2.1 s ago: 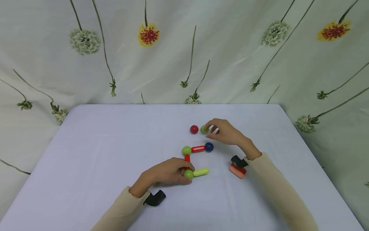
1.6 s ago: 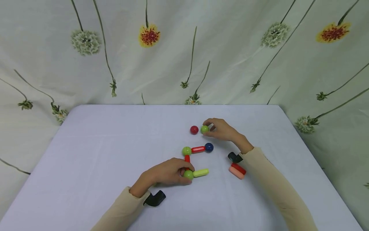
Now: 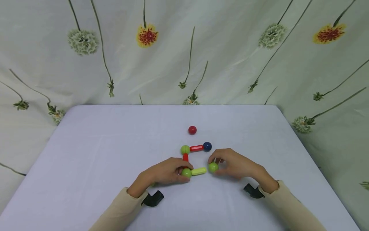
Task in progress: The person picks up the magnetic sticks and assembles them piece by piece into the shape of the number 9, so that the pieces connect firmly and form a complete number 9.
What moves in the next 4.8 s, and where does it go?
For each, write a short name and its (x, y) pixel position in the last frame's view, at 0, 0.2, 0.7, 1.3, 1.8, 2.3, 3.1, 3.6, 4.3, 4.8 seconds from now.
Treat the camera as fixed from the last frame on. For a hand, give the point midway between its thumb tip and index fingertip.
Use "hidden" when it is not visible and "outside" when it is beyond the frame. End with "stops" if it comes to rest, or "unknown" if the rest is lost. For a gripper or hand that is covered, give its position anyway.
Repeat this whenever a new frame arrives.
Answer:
red magnetic stick: hidden hidden hidden (235, 167) (231, 162) (219, 155) (210, 158) stops
right hand: (204, 169) (203, 170) (215, 162) (225, 164) (221, 162) (210, 153) (201, 153) (201, 149) (202, 150) (217, 162)

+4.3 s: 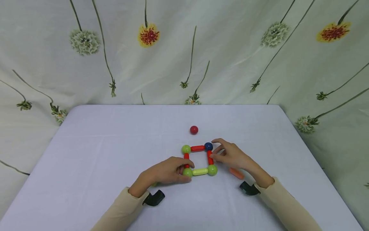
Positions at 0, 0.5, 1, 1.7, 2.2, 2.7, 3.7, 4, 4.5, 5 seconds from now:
pink magnetic stick: (237, 173) (237, 173) (236, 172) (229, 172) (217, 179) (214, 181) (211, 177) stops
left hand: (185, 174) (182, 170) (180, 167) stops
right hand: (204, 150) (219, 162) (224, 170) (217, 171) (209, 175) (206, 172) (199, 136) (191, 129) (189, 130) (188, 131)

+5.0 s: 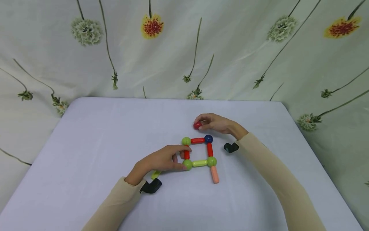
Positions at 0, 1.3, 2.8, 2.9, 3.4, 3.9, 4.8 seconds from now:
green magnetic ball: (212, 162) (212, 162) (211, 155) stops
red magnetic stick: (210, 150) (210, 150) (209, 143) stops
red magnetic ball: (197, 125) (217, 139) (218, 180) (218, 180) (216, 177) stops
magnetic stick and ball assembly: (193, 152) (193, 152) (193, 145) stops
right hand: (190, 127) (206, 141) (207, 185) (207, 185) (203, 181) (203, 161) (200, 149)

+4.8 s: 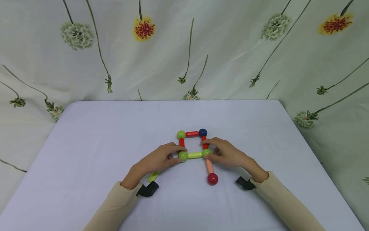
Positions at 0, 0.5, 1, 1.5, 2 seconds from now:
lime green magnetic stick: (154, 176) (154, 176) (155, 176) (165, 176) (187, 178)
left hand: (176, 156) (162, 164) (151, 176) (162, 177) (182, 180)

